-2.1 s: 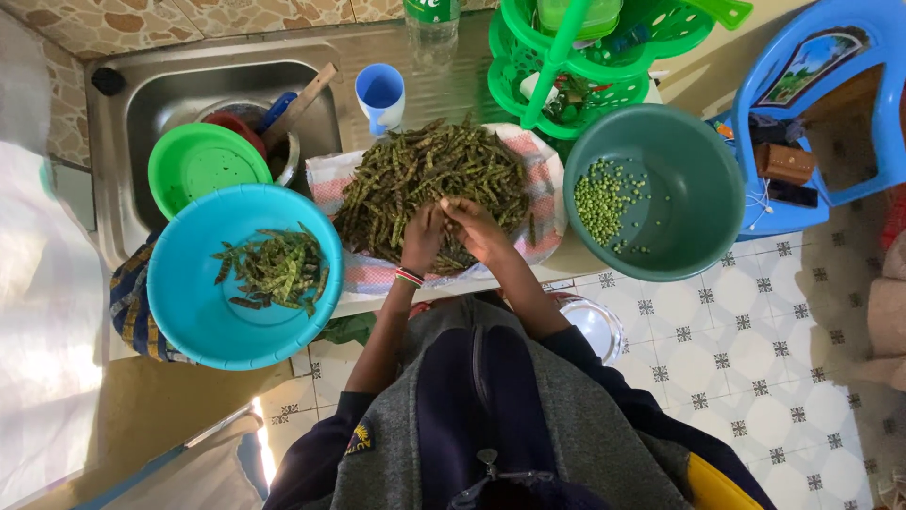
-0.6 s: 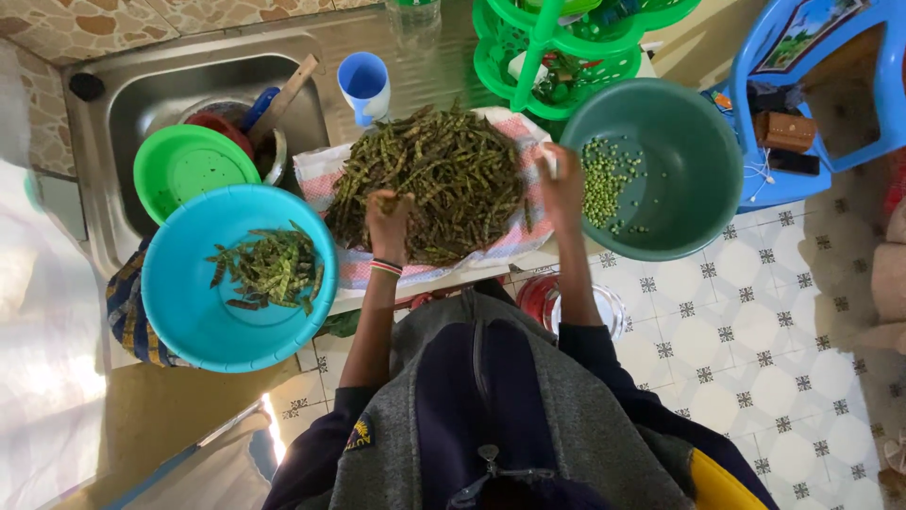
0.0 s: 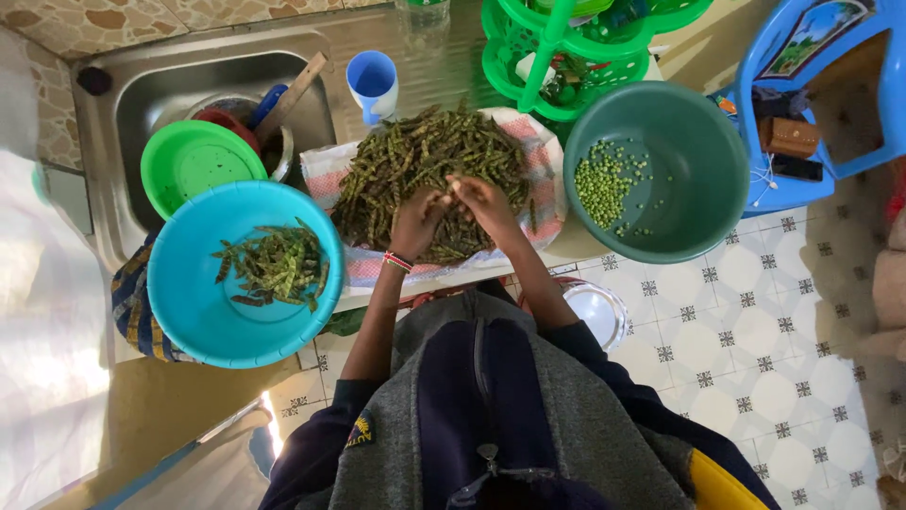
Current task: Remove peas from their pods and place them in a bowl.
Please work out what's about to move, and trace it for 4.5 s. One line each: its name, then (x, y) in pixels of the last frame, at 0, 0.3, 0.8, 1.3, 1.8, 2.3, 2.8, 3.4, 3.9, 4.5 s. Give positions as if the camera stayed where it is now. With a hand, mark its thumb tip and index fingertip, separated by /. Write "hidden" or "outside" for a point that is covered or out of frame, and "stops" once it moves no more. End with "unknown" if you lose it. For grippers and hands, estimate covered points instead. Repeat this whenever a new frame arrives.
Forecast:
green pea pod: (444, 197) (453, 198) (453, 200) (444, 199) (443, 200) (442, 198) (430, 206) (401, 215) (396, 222) (368, 225)
left hand: (442, 199)/(440, 191) (444, 201)/(452, 214) (446, 201)/(454, 214) (433, 196)/(442, 206) (438, 206)/(429, 200) (436, 196)/(434, 203) (420, 196)/(423, 202) (389, 193)/(392, 201) (384, 191)/(386, 204) (371, 204)/(366, 219)
right hand: (456, 186)/(449, 180) (462, 178)/(451, 185) (467, 174)/(456, 186) (453, 193)/(453, 189) (460, 185)/(450, 183) (459, 185)/(449, 188) (475, 182)/(463, 181) (608, 163)/(612, 151) (454, 232)/(459, 199) (442, 217)/(439, 202)

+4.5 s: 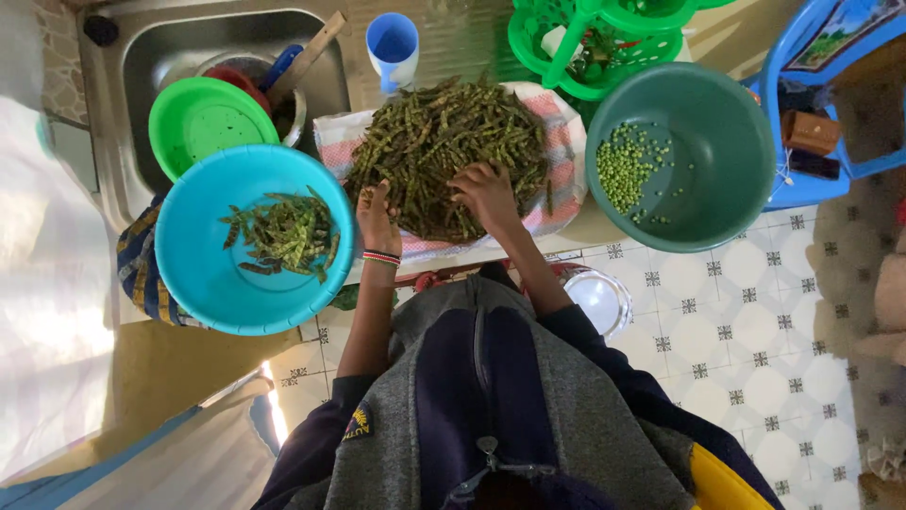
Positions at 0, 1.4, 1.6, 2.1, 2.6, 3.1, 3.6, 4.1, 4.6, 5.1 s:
green pea pod: (377, 203) (342, 193) hidden hidden hidden hidden hidden hidden hidden hidden
green pea pod: (462, 184) (462, 162) (451, 165) (468, 172) (486, 183) (478, 187) (464, 186) (462, 179) (463, 183) (454, 176)
left hand: (381, 181)/(374, 197) (351, 185)/(353, 185) (296, 201)/(283, 199) (431, 187)/(425, 179) (477, 196)/(475, 180) (469, 193)/(466, 186) (465, 192)/(466, 197) (454, 185)/(448, 188) (465, 192)/(451, 185) (443, 177)/(436, 181)
right hand: (453, 199)/(451, 184) (465, 144)/(459, 169) (446, 152)/(450, 170) (484, 152)/(460, 168) (506, 156)/(487, 170) (485, 166)/(478, 170) (467, 176)/(478, 180) (480, 170)/(466, 167) (465, 180)/(473, 174) (477, 174)/(463, 166)

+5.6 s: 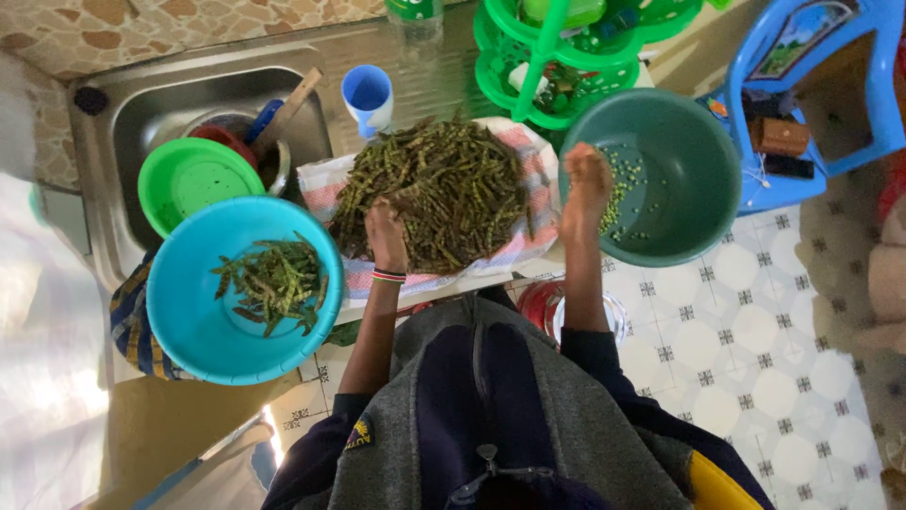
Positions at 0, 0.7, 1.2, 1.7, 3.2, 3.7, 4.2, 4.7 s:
green pea pod: hidden hidden (417, 218) (439, 216) (447, 223) (437, 218) (432, 212) (428, 200)
left hand: (383, 205)/(391, 200) (368, 198)/(371, 212) (390, 227)/(386, 226) (443, 224)/(432, 205) (437, 221)/(445, 233) (429, 212)/(427, 213) (430, 215)/(423, 212) (412, 203)/(412, 208)
right hand: (587, 155)/(583, 149) (460, 204)/(455, 195) (424, 227)/(419, 223) (451, 199)/(448, 202) (451, 193)/(453, 217) (442, 207)/(440, 204) (444, 206)/(443, 203) (462, 195)/(446, 194)

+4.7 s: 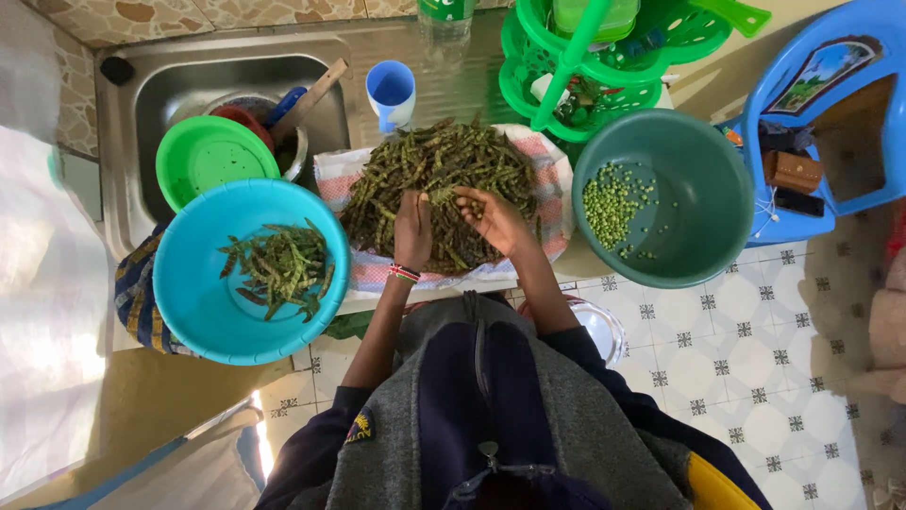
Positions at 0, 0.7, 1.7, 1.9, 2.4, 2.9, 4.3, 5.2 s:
green pea pod: (440, 195) (432, 192) (405, 219) (410, 220) (298, 231) hidden hidden hidden
green pea pod: hidden hidden hidden hidden hidden (464, 190) (456, 207) (456, 213)
left hand: (425, 197)/(424, 202) (417, 194)/(416, 198) (383, 204)/(397, 206) (386, 200)/(402, 211) (270, 213)/(293, 214) (403, 203)/(405, 174) (452, 219)/(450, 203) (449, 216)/(455, 218)
right hand: (475, 193)/(458, 191) (467, 197)/(459, 195) (536, 170)/(528, 173) (432, 198)/(426, 202) (477, 166)/(471, 165) (454, 190)/(454, 186) (460, 188)/(461, 204) (468, 183)/(461, 208)

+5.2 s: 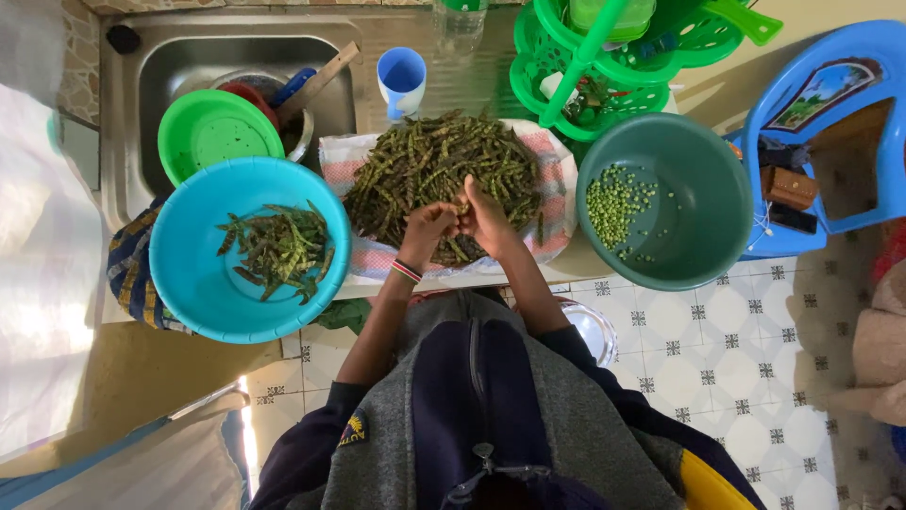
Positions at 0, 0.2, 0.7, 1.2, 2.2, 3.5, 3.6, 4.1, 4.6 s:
green pea pod: (460, 208) (450, 211) (447, 205) (414, 202) (399, 219) hidden hidden hidden hidden
green pea pod: hidden hidden hidden hidden (502, 193) (457, 213) stops
left hand: (452, 211)/(458, 214) (441, 209)/(451, 211) (433, 206)/(439, 210) (395, 199)/(398, 190) (392, 203)/(390, 213) (452, 219)/(459, 223) (459, 219)/(462, 222) (443, 212)/(448, 221) (447, 214)/(440, 214)
right hand: (474, 179)/(466, 204) (451, 204)/(456, 205) (468, 195)/(455, 191) (542, 171)/(534, 168) (493, 197)/(497, 195) (477, 189)/(466, 206) (464, 196)/(461, 200) (461, 210)/(457, 204) (476, 203)/(457, 198)

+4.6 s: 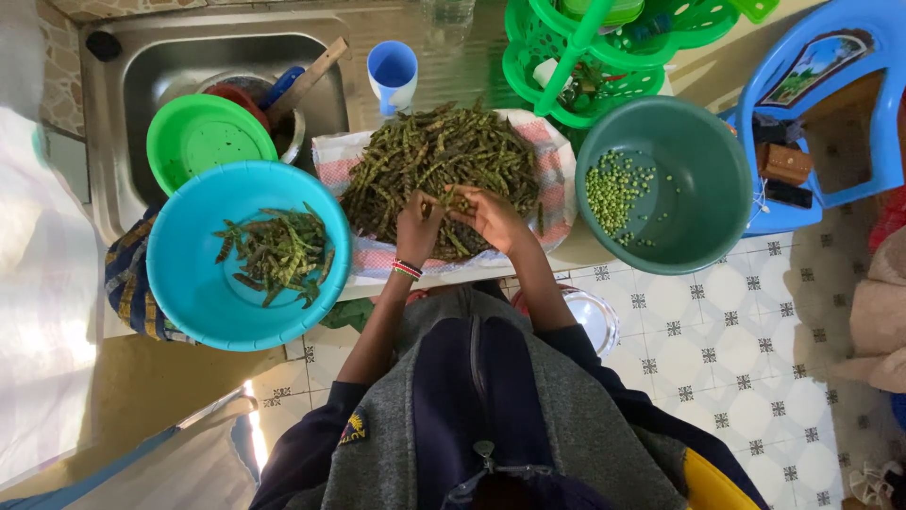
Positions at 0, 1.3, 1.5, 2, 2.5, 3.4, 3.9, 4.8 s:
green pea pod: (446, 201) (426, 207) (415, 196) (392, 218) (277, 220) hidden hidden hidden
green pea pod: hidden hidden hidden hidden hidden (416, 196) (445, 190) (445, 201)
left hand: (440, 204)/(433, 205) (419, 195)/(428, 197) (403, 187)/(417, 182) (376, 196)/(384, 207) (294, 201)/(263, 195) (420, 195)/(409, 181) (442, 198)/(445, 188) (452, 202)/(456, 207)
right hand: (469, 193)/(450, 188) (660, 170)/(661, 155) (630, 157)/(619, 152) (459, 171)/(452, 162) (440, 178)/(441, 187) (445, 184)/(443, 167) (459, 182)/(451, 176) (448, 192)/(456, 196)

